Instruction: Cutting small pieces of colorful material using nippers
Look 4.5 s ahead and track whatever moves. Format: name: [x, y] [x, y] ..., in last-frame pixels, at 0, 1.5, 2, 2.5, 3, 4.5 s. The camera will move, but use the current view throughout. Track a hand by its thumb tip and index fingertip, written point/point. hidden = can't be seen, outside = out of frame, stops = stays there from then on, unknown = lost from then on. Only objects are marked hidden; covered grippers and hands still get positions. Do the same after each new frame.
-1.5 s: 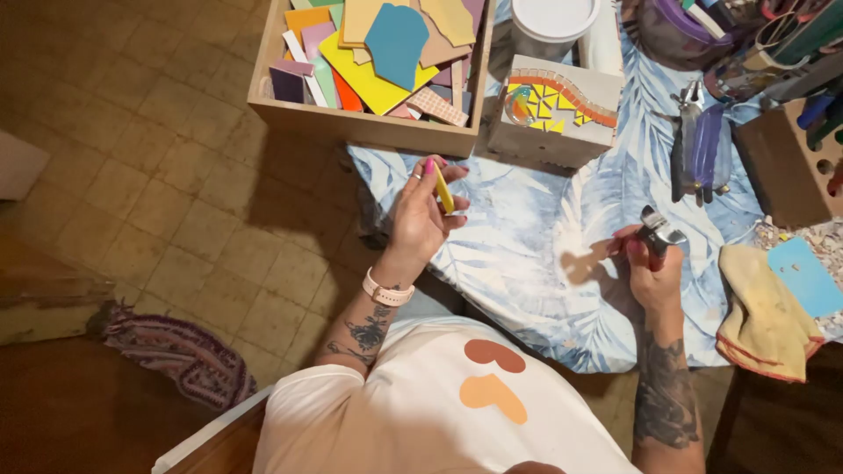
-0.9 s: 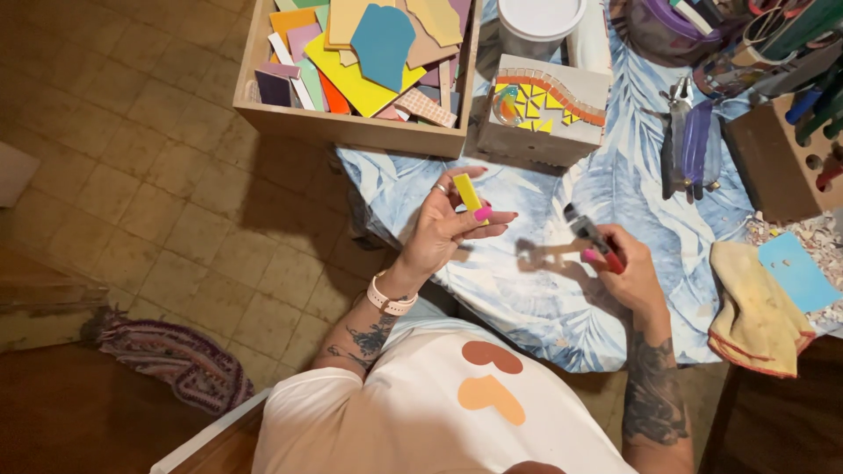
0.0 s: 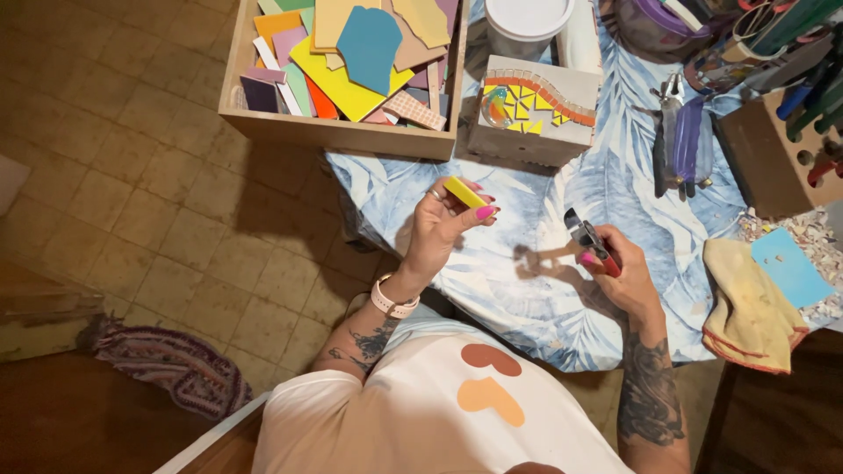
red-handled tile nippers: [590, 242] [547, 209] [549, 216] [550, 218] [572, 226] [601, 213]
yellow tile strip: [466, 196] [483, 193] [488, 195] [494, 198] [519, 219] [537, 205]
left hand: [486, 208]/[478, 189] [484, 192]/[483, 181] [489, 195]/[488, 184] [497, 198]/[496, 188] [517, 221]/[518, 218] [526, 199]/[532, 197]
right hand: [580, 257]/[585, 243] [562, 239]/[565, 208] [565, 249]/[566, 215] [569, 252]/[567, 219] [600, 242]/[610, 222] [620, 236]/[629, 209]

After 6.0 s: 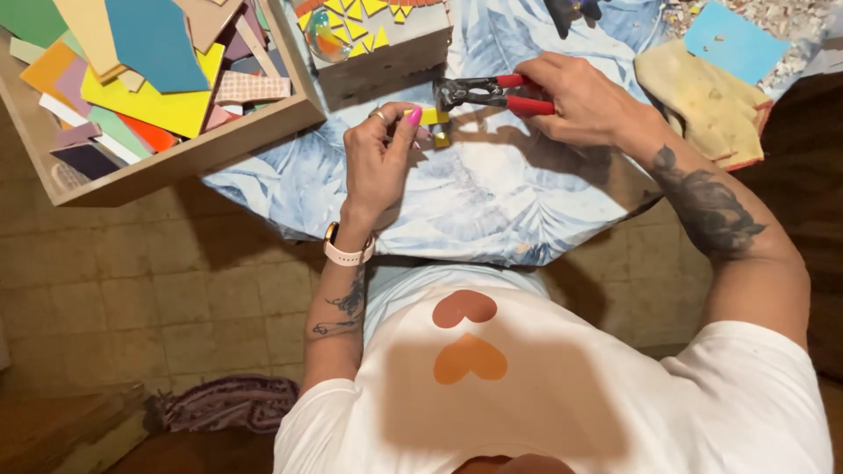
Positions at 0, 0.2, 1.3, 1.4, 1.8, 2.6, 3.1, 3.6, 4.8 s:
red-handled tile nippers: [493, 93] [493, 98] [493, 96] [492, 96] [489, 103] [486, 110] [503, 90] [517, 121] [650, 79]
yellow tile strip: [431, 116] [434, 119] [429, 120] [428, 120] [440, 123] [434, 121] hidden hidden [628, 39]
left hand: [414, 113]/[422, 114] [417, 114]/[426, 119] [419, 116]/[428, 122] [418, 117]/[429, 119] [428, 115]/[432, 126] [427, 115]/[431, 125] [415, 124]/[414, 124] [417, 123]/[415, 137] [635, 21]/[608, 45]
right hand: [527, 113]/[520, 83] [531, 117]/[520, 85] [521, 109]/[533, 88] [534, 113]/[529, 87] [524, 118]/[512, 88] [525, 126]/[523, 102] [532, 100]/[542, 78] [554, 142]/[546, 105] [675, 113]/[671, 71]

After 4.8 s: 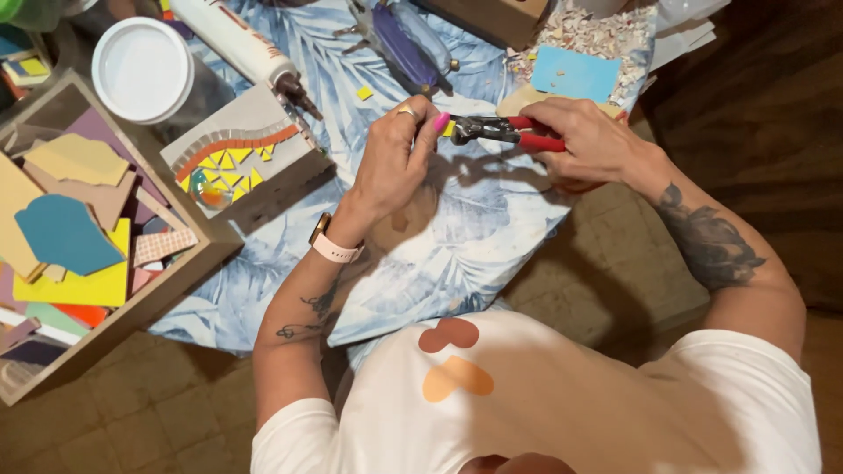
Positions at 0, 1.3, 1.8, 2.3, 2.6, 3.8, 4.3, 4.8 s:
red-handled tile nippers: [504, 130] [566, 75] [561, 77] [533, 152] [513, 160] [534, 151] [586, 96] [577, 89]
yellow tile strip: [448, 128] [515, 65] [508, 68] [372, 261] [349, 269] hidden hidden hidden
small yellow tile piece: [346, 234] [346, 234] [346, 234] [346, 234] [346, 234] hidden [494, 79] [522, 64]
left hand: [445, 114]/[437, 133] [511, 56]/[495, 77] [504, 61]/[491, 82] [369, 255]/[348, 269] [339, 251]/[313, 257] [370, 231]/[358, 225] [514, 83]/[506, 73] [522, 55]/[524, 54]
right hand: [535, 153]/[519, 120] [591, 92]/[595, 80] [589, 95]/[578, 74] [534, 179]/[528, 159] [510, 187]/[508, 171] [536, 182]/[529, 157] [592, 125]/[595, 99] [611, 113]/[597, 85]

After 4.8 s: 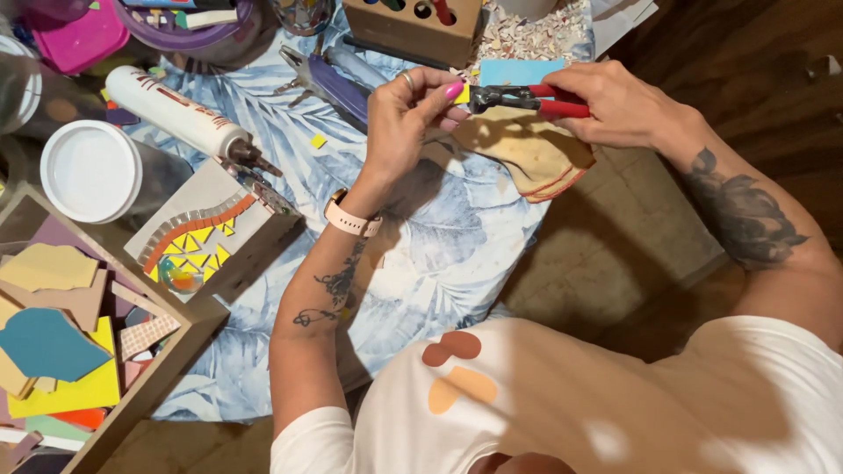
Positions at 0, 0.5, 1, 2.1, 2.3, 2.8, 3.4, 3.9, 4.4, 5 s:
red-handled tile nippers: [524, 100] [524, 97] [514, 90] [524, 86] [527, 82] [528, 79] [533, 69] stops
small yellow tile piece: [461, 93] [462, 84] [454, 65] [466, 86] [470, 78] [470, 74] [475, 65] [474, 62] [477, 66] [479, 69]
left hand: [457, 87]/[460, 84] [451, 80]/[456, 78] [440, 73]/[444, 66] [459, 84]/[448, 112] [462, 74]/[454, 108] [459, 69]/[458, 100] [466, 63]/[465, 91] [464, 59]/[466, 89] [468, 64]/[465, 91] [470, 66]/[466, 97]
right hand: [562, 118]/[543, 93] [542, 119]/[542, 96] [516, 119]/[523, 85] [568, 111]/[550, 82] [556, 109]/[544, 72] [551, 103]/[544, 71] [563, 91]/[558, 76] [558, 87]/[544, 52] [556, 94]/[542, 55] [564, 85]/[548, 73]

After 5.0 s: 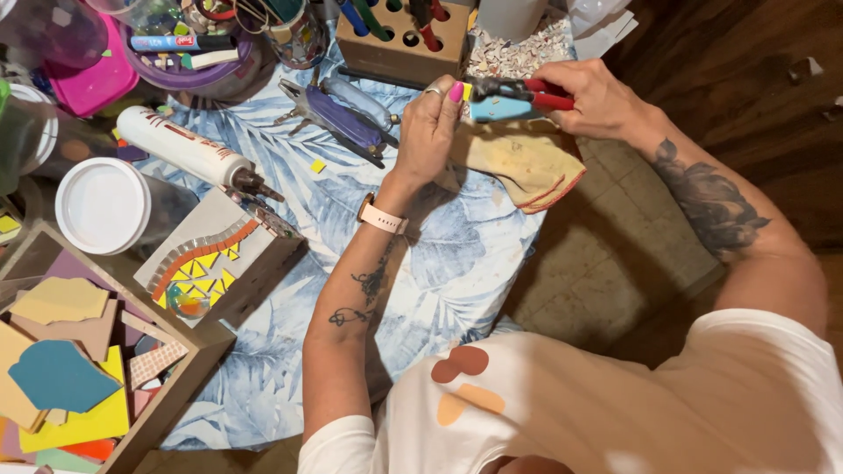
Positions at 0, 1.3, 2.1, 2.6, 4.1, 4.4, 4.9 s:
red-handled tile nippers: [522, 92] [518, 103] [518, 111] [524, 102] [461, 212] [466, 214] [507, 169]
small yellow tile piece: [466, 91] [453, 114] [457, 122] [467, 107] hidden hidden hidden
small yellow tile piece with tan back: hidden [381, 280] [381, 280] [381, 280] [381, 280] [381, 280] [423, 200]
left hand: [457, 88]/[456, 117] [446, 113]/[439, 137] [452, 118]/[440, 140] [461, 102]/[457, 128] [334, 316]/[319, 324] [399, 303]/[354, 292] [405, 199]/[424, 233]
right hand: [550, 102]/[533, 91] [548, 116]/[537, 103] [547, 123]/[529, 97] [560, 118]/[540, 94] [461, 232]/[441, 243] [459, 229]/[439, 238] [447, 230]/[464, 197]

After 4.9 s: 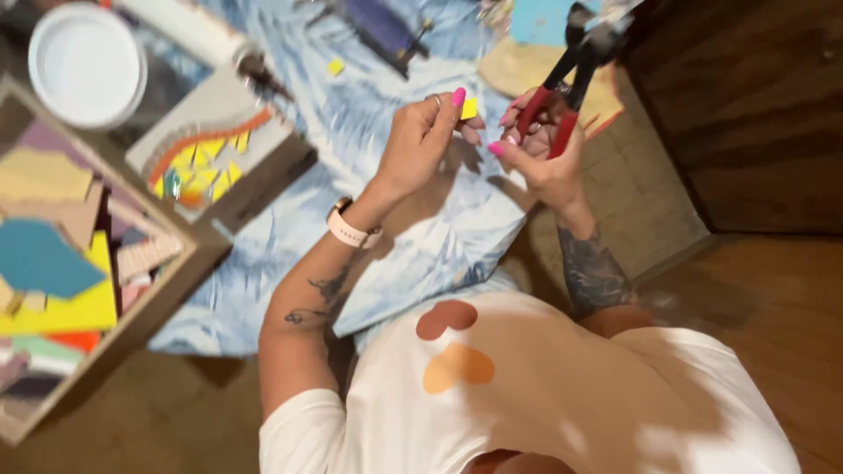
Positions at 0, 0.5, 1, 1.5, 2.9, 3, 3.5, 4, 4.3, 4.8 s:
red-handled tile nippers: [570, 79] [567, 30] [552, 13] [574, 11] [576, 21] [576, 22] [578, 22] outside [583, 5] [583, 14]
small yellow tile piece with tan back: [468, 108] [508, 60] [508, 31] [509, 2] [515, 13] [516, 15] [518, 15] [531, 57] [533, 56] hidden
left hand: [461, 93]/[469, 141] [505, 43]/[513, 85] [517, 28]/[506, 58] outside/[500, 7] outside/[507, 18] outside/[509, 22] outside/[495, 35] [541, 33]/[499, 66] [538, 26]/[504, 67] [546, 36]/[530, 73]
right hand: [490, 143]/[515, 108] [510, 66]/[547, 39] [520, 56]/[551, 3] [614, 45]/[599, 9] [619, 42]/[603, 23] [618, 36]/[603, 21] [614, 31]/[609, 24] [543, 62]/[548, 10] [534, 57]/[550, 18] [546, 50]/[563, 18]

